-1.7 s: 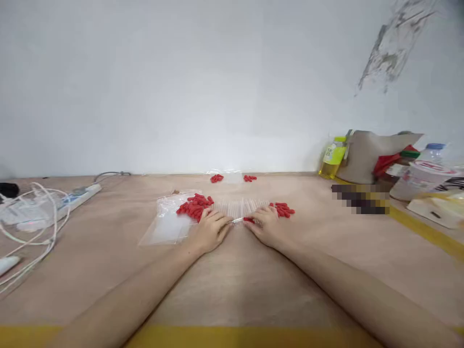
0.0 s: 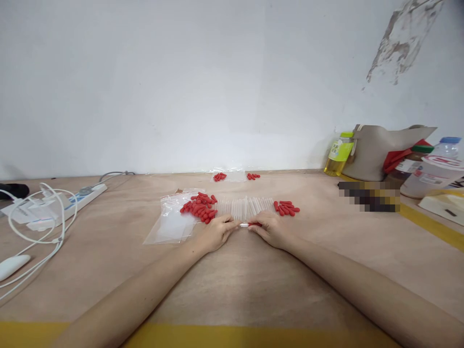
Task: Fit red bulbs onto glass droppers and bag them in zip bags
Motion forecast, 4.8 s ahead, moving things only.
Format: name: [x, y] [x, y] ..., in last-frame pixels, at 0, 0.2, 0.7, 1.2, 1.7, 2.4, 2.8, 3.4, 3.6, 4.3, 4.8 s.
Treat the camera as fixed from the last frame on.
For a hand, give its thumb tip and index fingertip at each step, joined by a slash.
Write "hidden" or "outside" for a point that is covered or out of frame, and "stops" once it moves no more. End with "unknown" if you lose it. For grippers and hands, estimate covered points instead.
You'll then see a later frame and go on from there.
red rubber bulb: [253, 223] [253, 224] [253, 224] [265, 198] [277, 193] [266, 199] stops
glass dropper tube: [243, 224] [243, 224] [242, 224] [247, 206] [281, 210] [272, 211] [272, 211] [272, 211] [272, 211] hidden hidden
red rubber bulb: hidden hidden hidden hidden hidden hidden hidden hidden [272, 195] [273, 198] [280, 188]
left hand: [237, 227]/[244, 224] [238, 227]/[244, 223] [238, 226]/[239, 223] [238, 224]/[236, 211] [234, 223]/[235, 213] [234, 223]/[235, 216] [233, 223]/[236, 216] [232, 212]/[229, 209] [237, 207]/[229, 207] [236, 204]/[230, 207] [234, 211]/[235, 209]
right hand: [250, 226]/[247, 227] [249, 226]/[248, 226] [248, 228]/[248, 228] [258, 200]/[259, 194] [273, 194]/[274, 193] [283, 198]/[286, 198] [283, 202]/[286, 204] [280, 192]/[275, 188] [273, 196]/[268, 197] [269, 202]/[269, 199] [277, 191]/[273, 184]

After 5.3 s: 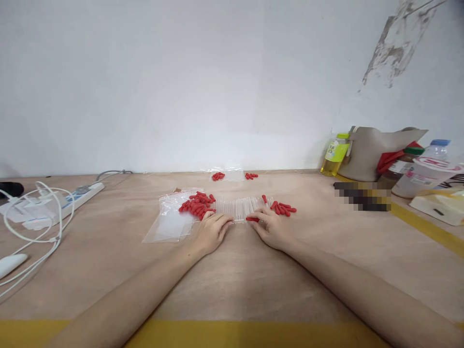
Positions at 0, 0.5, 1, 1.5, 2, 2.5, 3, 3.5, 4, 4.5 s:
red rubber bulb: [252, 219] [251, 222] [250, 226] [250, 224] [251, 217] [272, 184] [262, 192] [261, 196] stops
glass dropper tube: [238, 220] [239, 223] [240, 225] [240, 225] [241, 222] [274, 202] [267, 207] [267, 210] [267, 210] hidden
red rubber bulb: hidden hidden hidden hidden hidden hidden hidden [275, 202] [275, 197] [273, 190]
left hand: [231, 223]/[235, 223] [233, 225]/[237, 225] [233, 227]/[239, 225] [236, 227]/[240, 228] [239, 228]/[242, 225] [235, 227]/[237, 216] [235, 228]/[237, 218] [236, 228]/[237, 220] [223, 200]/[219, 199] [228, 191]/[222, 191]
right hand: [253, 223]/[246, 219] [251, 224]/[245, 223] [250, 226]/[246, 227] [248, 226]/[246, 226] [247, 222]/[244, 216] [265, 180]/[267, 183] [258, 190]/[263, 193] [274, 207]/[273, 204] [273, 202]/[273, 203] [268, 191]/[268, 192]

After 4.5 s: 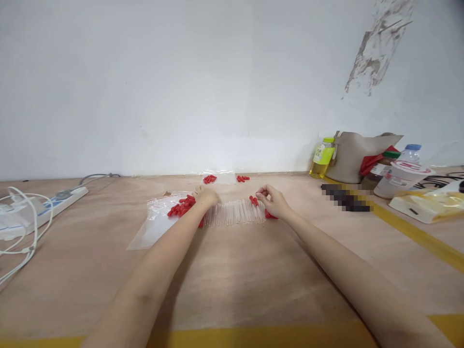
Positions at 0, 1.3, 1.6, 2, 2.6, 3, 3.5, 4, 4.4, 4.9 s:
red rubber bulb: [262, 193] [235, 226] [236, 229] [235, 228] [239, 227] [238, 230] [236, 229] [242, 207] [265, 190] [257, 201]
glass dropper tube: hidden [227, 226] [229, 228] [229, 228] [231, 228] [230, 230] [230, 230] [233, 218] [261, 206] [265, 214]
left hand: [219, 194]/[213, 195] [215, 229]/[228, 227] [219, 229]/[229, 228] [221, 229]/[231, 229] [224, 230]/[226, 228] [226, 231]/[227, 231] [226, 231]/[227, 231] [226, 231]/[228, 221] [225, 229]/[227, 225] [224, 229]/[226, 226]
right hand: [258, 194]/[258, 195] [236, 227]/[232, 226] [237, 228]/[233, 228] [235, 230]/[233, 230] [239, 230]/[237, 227] [237, 232]/[236, 231] [235, 231]/[232, 229] [246, 206]/[242, 199] [261, 190]/[261, 193] [259, 194]/[263, 195]

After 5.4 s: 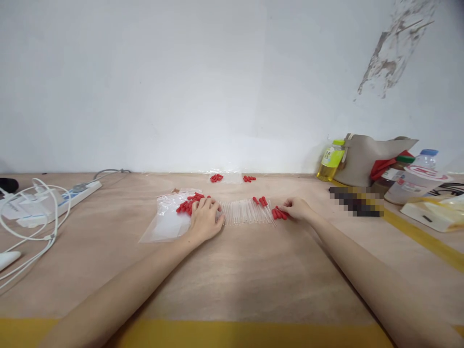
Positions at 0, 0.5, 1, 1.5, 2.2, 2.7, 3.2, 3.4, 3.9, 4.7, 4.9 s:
red rubber bulb: [287, 204] [283, 202] [277, 203] [259, 208] [247, 222] [245, 225] [246, 226] [246, 225] [248, 228] [250, 223] [260, 200]
glass dropper tube: hidden hidden hidden [238, 211] [235, 222] [236, 225] [238, 226] [237, 225] [236, 228] [237, 226] [243, 210]
left hand: [222, 214]/[221, 211] [236, 206]/[226, 206] [236, 206]/[227, 206] [231, 211]/[234, 212] [225, 223]/[234, 222] [227, 224]/[235, 225] [228, 225]/[236, 225] [229, 225]/[237, 226] [231, 228]/[232, 228] [234, 228]/[234, 229] [235, 231]/[236, 212]
right hand: [278, 208]/[284, 212] [277, 202]/[279, 205] [271, 205]/[273, 207] [259, 210]/[255, 209] [247, 226]/[242, 223] [245, 226]/[241, 226] [244, 227]/[242, 227] [243, 228]/[242, 227] [245, 230]/[244, 228] [243, 227]/[243, 219] [257, 200]/[254, 198]

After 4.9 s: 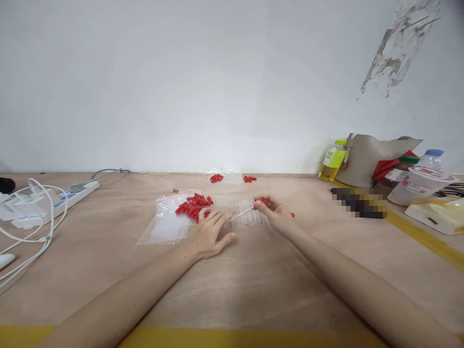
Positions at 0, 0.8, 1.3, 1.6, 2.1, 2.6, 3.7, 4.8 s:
glass dropper tube: [243, 213] [271, 215] [271, 215] hidden hidden hidden hidden hidden
red rubber bulb: hidden hidden [291, 215] [287, 206] [274, 201] [247, 221] [245, 227] [248, 227]
left hand: [235, 234]/[236, 214] [230, 229]/[232, 226] [232, 213]/[227, 213] [247, 210]/[237, 209] [240, 206]/[233, 208] [229, 226]/[232, 225] [228, 228]/[232, 231] [232, 230]/[234, 230]
right hand: [258, 203]/[255, 200] [268, 196]/[272, 195] [286, 220]/[287, 215] [285, 208]/[284, 206] [268, 202]/[265, 200] [247, 223]/[243, 221] [244, 228]/[240, 228] [246, 230]/[243, 228]

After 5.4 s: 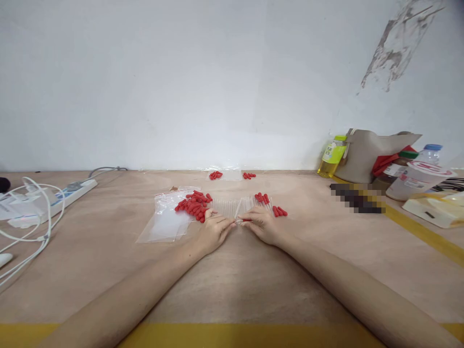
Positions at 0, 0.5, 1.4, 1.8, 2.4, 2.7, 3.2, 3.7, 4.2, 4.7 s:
red rubber bulb: [246, 220] [277, 182] [266, 197] stops
glass dropper tube: [236, 222] [273, 201] [269, 212] [269, 212] hidden hidden hidden hidden hidden hidden
red rubber bulb: hidden hidden hidden [284, 212] [273, 196] [250, 216] [247, 222] [246, 225] stops
glass dropper tube: hidden hidden hidden hidden [236, 214] [234, 219] [235, 222] [236, 225] stops
left hand: [234, 225]/[237, 224] [234, 224]/[235, 217] [232, 218]/[229, 216] [239, 204]/[233, 205] [230, 214]/[231, 216] [223, 223]/[230, 220] [225, 224]/[233, 222] [225, 226]/[235, 225] [227, 227]/[238, 227] [229, 227]/[238, 227]
right hand: [243, 225]/[239, 221] [270, 183]/[271, 181] [276, 199]/[283, 204] [277, 210]/[287, 215] [265, 197]/[266, 196] [249, 218]/[244, 217] [246, 224]/[241, 222] [244, 227]/[240, 227] [243, 230]/[240, 228] [240, 230]/[237, 228]

